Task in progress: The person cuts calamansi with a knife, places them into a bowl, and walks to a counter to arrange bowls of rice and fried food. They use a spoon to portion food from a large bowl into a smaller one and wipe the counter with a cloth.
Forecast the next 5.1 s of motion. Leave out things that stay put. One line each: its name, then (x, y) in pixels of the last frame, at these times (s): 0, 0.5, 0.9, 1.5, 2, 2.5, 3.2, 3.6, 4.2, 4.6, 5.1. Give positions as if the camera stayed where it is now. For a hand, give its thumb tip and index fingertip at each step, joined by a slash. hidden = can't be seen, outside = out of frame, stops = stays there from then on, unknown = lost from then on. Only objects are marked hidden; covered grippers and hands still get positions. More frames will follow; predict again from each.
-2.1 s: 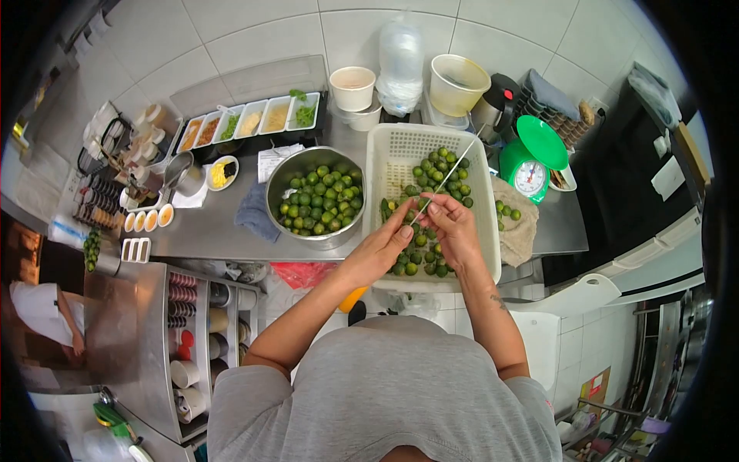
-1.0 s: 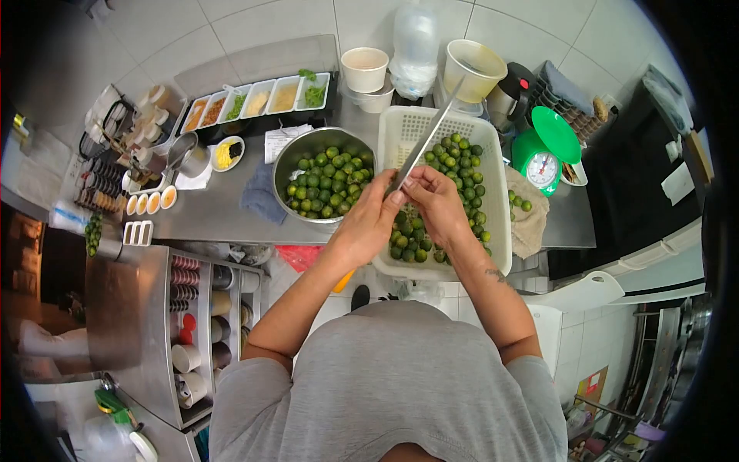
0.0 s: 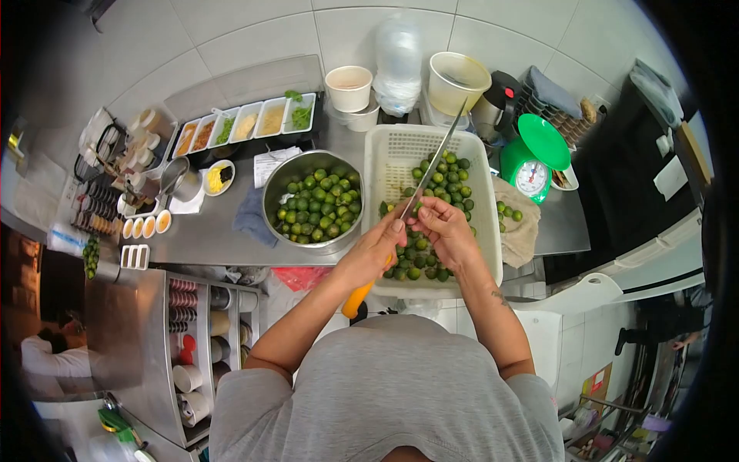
knife with orange handle: (411, 206) (415, 229) (400, 206) (341, 204) (403, 236) (409, 215) (325, 203) (383, 215) (407, 224) (402, 221) (328, 199)
yellow-green calamansi: hidden hidden hidden hidden hidden hidden hidden (405, 221) (421, 215) hidden hidden
left hand: (400, 223)/(406, 208) (408, 248)/(399, 224) (392, 219)/(387, 209) (334, 226)/(333, 208) (392, 262)/(388, 228) (400, 232)/(394, 219) (321, 214)/(318, 201) (373, 234)/(378, 216) (399, 241)/(398, 228) (396, 243)/(388, 216) (329, 211)/(322, 196)
right hand: (422, 211)/(413, 201) (435, 207)/(441, 202) (399, 222)/(401, 209) (406, 221)/(401, 210) (421, 216)/(425, 204) (406, 225)/(409, 220) (410, 254)/(418, 241) (412, 228)/(402, 213) (426, 218)/(421, 211) (410, 216)/(410, 212) (389, 259)/(382, 250)

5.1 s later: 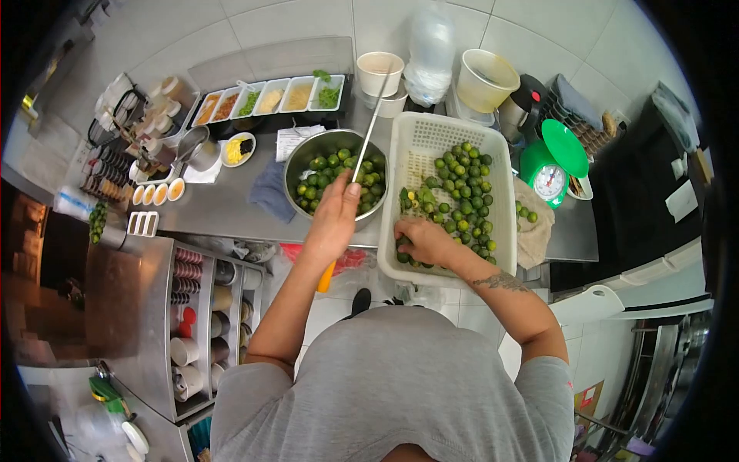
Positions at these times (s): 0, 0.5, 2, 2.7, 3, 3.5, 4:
knife with orange handle: (356, 176) (411, 213) (361, 198) (417, 208) (441, 218) (449, 197) (441, 225)
left hand: (356, 187)/(349, 173) (400, 236)/(395, 201) (358, 197)/(347, 182) (421, 227)/(411, 207) (446, 238)/(422, 205) (451, 216)/(431, 197) (449, 245)/(426, 227)
right hand: (407, 245)/(401, 235) (437, 196)/(426, 191) (428, 167)/(422, 164) (446, 195)/(427, 180) (451, 191)/(444, 179) (449, 201)/(448, 195) (499, 179)/(503, 176)

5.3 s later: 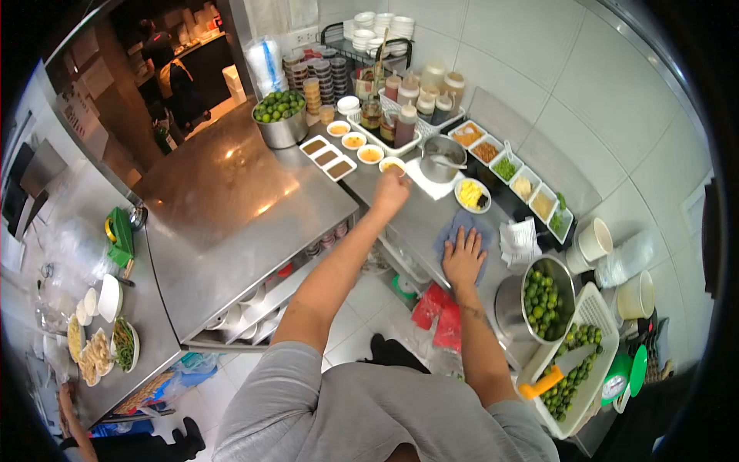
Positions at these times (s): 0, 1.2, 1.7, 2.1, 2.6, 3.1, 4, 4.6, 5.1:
sauce squeeze bottle: (405, 126) (177, 184) (86, 355) (101, 364) (172, 220) (397, 119) hidden hidden hidden
metal tongs: hidden hidden hidden hidden hidden hidden (399, 134) (100, 326) (113, 338)
left hand: (410, 183)/(404, 175) (189, 179)/(176, 165) (93, 354)/(85, 343) (105, 357)/(102, 357) (182, 233)/(170, 205) (405, 127)/(393, 108) (389, 157)/(386, 158) (106, 348)/(99, 337) (119, 355)/(112, 343)
right hand: (449, 244)/(464, 228) (446, 241)/(456, 224) (453, 233)/(463, 219) (454, 235)/(462, 222) (446, 240)/(457, 224) (443, 239)/(457, 223) (445, 238)/(458, 223) (178, 316)/(175, 312) (133, 338)/(133, 339)

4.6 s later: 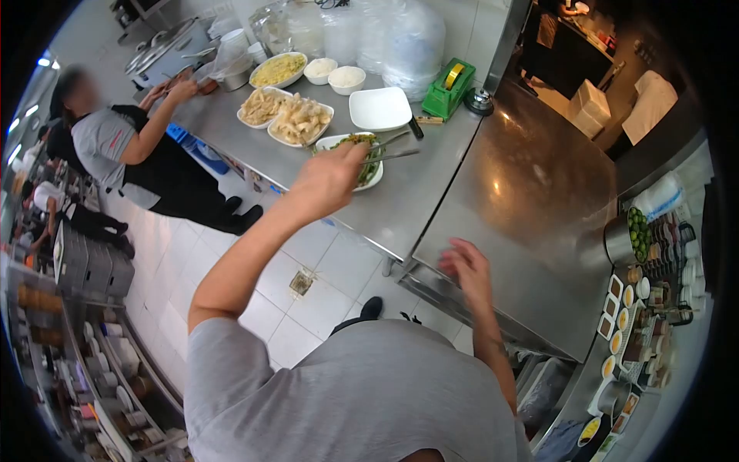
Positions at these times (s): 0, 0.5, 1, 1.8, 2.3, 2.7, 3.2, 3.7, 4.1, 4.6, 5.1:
metal tongs: (387, 148) (352, 149) (348, 141) (308, 165) (327, 158) (343, 152) (325, 151) (335, 128) (497, 216) (611, 315) hidden
left hand: (359, 171)/(368, 152) (336, 168)/(343, 148) (331, 159)/(336, 148) (285, 169)/(295, 161) (303, 145)/(310, 142) (311, 142)/(319, 144) (314, 134)/(318, 137) (306, 111)/(319, 114) (322, 127)/(327, 127) (600, 304)/(603, 297) (628, 394)/(630, 389)
right hand: (456, 254)/(454, 243) (369, 177)/(365, 174) (384, 186)/(379, 179) (401, 158)/(406, 156) (361, 159)/(357, 150) (358, 193)/(349, 184) (402, 174)/(397, 161) (419, 192)/(417, 178) (473, 243)/(477, 227) (566, 421)/(576, 417) (563, 440)/(565, 438)

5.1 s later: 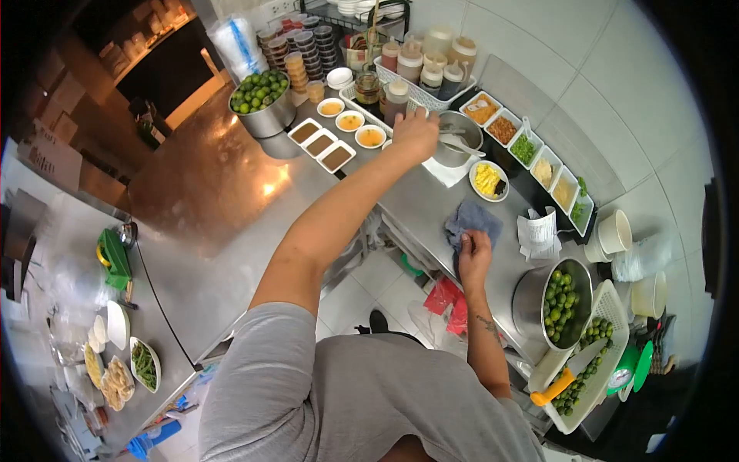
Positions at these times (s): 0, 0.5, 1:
blue-grey cloth: (473, 224) (293, 289) (184, 431)
left hand: (431, 130)/(428, 125) (261, 296)/(259, 296) (165, 423)/(167, 422)
right hand: (466, 238)/(465, 234) (303, 263)/(296, 264) (159, 365)/(161, 351)

